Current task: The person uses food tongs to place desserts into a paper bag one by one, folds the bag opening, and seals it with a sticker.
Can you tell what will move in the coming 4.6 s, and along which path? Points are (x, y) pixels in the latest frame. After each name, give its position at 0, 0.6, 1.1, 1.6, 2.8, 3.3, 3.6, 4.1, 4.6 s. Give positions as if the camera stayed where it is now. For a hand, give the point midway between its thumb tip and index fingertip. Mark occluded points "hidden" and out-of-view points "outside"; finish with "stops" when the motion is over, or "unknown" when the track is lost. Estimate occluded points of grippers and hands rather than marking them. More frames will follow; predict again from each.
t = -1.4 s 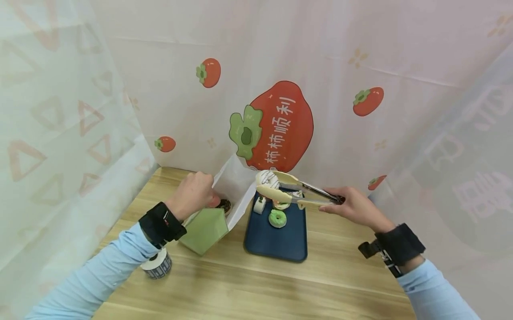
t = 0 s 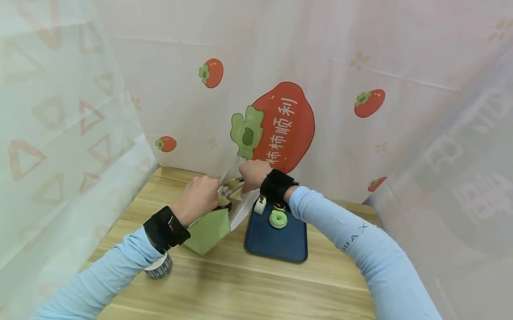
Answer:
cream-tipped metal tongs: (236, 187) (230, 196) (233, 194) (253, 186) (305, 226) (299, 229) (300, 229) (311, 231) (323, 210)
green donut: (278, 219) (278, 219) (278, 219) (278, 219) (278, 219) (278, 219) (280, 217) (288, 217) (293, 190)
right hand: (241, 188) (235, 197) (237, 197) (263, 189) (315, 241) (306, 242) (307, 243) (320, 245) (337, 220)

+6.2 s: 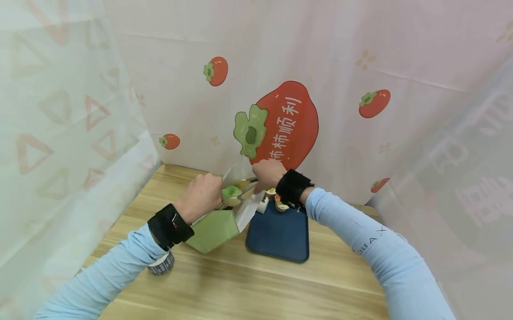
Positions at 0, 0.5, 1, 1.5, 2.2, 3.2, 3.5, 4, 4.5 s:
cream-tipped metal tongs: (247, 188) (241, 191) (246, 185) (264, 181) (313, 192) (296, 217) (297, 216) (311, 212) (316, 194)
green donut: (231, 193) (227, 193) (231, 206) stops
round cake with red and green fruit: (281, 204) (281, 204) (281, 204) (281, 204) (281, 204) (281, 204) (285, 199) (295, 193) (293, 173)
right hand: (253, 188) (246, 191) (251, 188) (267, 182) (327, 210) (303, 229) (303, 228) (316, 224) (328, 207)

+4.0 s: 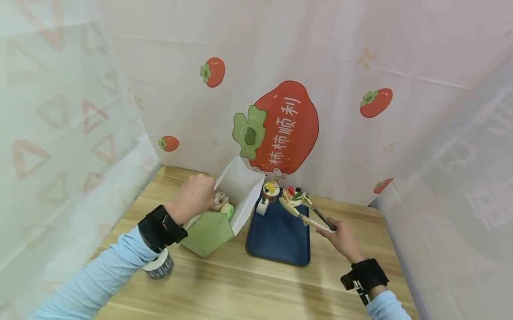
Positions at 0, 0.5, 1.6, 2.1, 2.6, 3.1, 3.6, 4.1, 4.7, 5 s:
cream-tipped metal tongs: (311, 214) (316, 197) (249, 194) (237, 200) (231, 202) (232, 205) (234, 197) (238, 190) (286, 177) (300, 202)
round cake with red and green fruit: (293, 196) (289, 176) (221, 202) (218, 209) stops
left hand: (203, 193) (201, 193) (207, 197) (206, 194) (201, 195) (201, 195) (199, 197) (198, 196) (195, 194) (192, 194)
right hand: (316, 227) (328, 211) (264, 200) (246, 202) (240, 200) (240, 202) (243, 194) (248, 190) (302, 195) (313, 219)

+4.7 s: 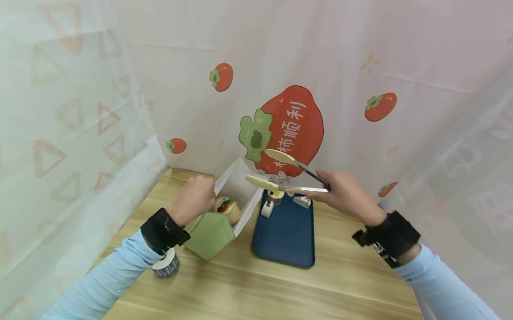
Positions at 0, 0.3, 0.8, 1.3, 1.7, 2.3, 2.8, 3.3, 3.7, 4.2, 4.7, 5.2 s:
cream-tipped metal tongs: (293, 178) (306, 203) (299, 220) (281, 225) (286, 226) (307, 221) (296, 197) (261, 189) (248, 190) (244, 191) (239, 195) (246, 191)
small white rectangular cake: (267, 209) (267, 209) (267, 209) (267, 209) (271, 209) (283, 198) (261, 176) (227, 186) (218, 192) (220, 196) (221, 202) (228, 216)
right hand: (309, 195) (319, 219) (306, 233) (282, 238) (287, 241) (314, 235) (309, 210) (276, 197) (261, 196) (256, 192) (247, 198) (257, 197)

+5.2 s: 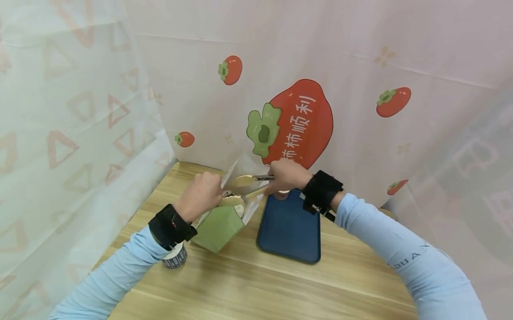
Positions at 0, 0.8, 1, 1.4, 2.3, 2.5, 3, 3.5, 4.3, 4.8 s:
cream-tipped metal tongs: (254, 186) (313, 180) (322, 189) (328, 203) (327, 207) (330, 208) (341, 204) (309, 183) (263, 177) (259, 177)
triangular cream cake slice: (310, 197) (310, 197) (310, 197) (310, 197) (307, 200) (310, 198) (315, 188) (276, 169) (240, 183) (239, 185)
right hand: (266, 192) (326, 195) (334, 205) (338, 216) (335, 220) (340, 222) (354, 216) (325, 197) (275, 185) (270, 180)

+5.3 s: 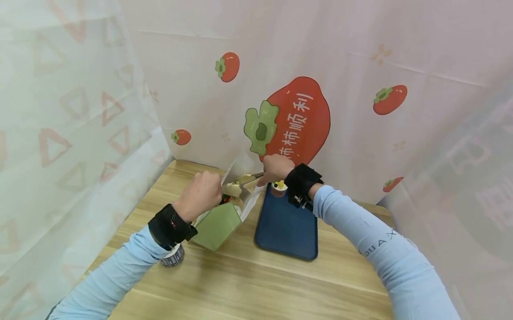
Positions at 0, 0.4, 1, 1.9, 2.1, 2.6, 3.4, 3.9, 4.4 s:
cream-tipped metal tongs: (249, 180) (253, 180) (296, 174) (296, 198) (293, 198) (294, 199) (316, 180) (282, 180) (269, 186)
cupcake with yellow fruit topping: (279, 188) (279, 188) (279, 188) (279, 188) (279, 188) (281, 185) (294, 160) (258, 166) (245, 179)
right hand: (260, 181) (265, 182) (307, 186) (303, 210) (298, 210) (301, 212) (327, 199) (301, 194) (285, 194)

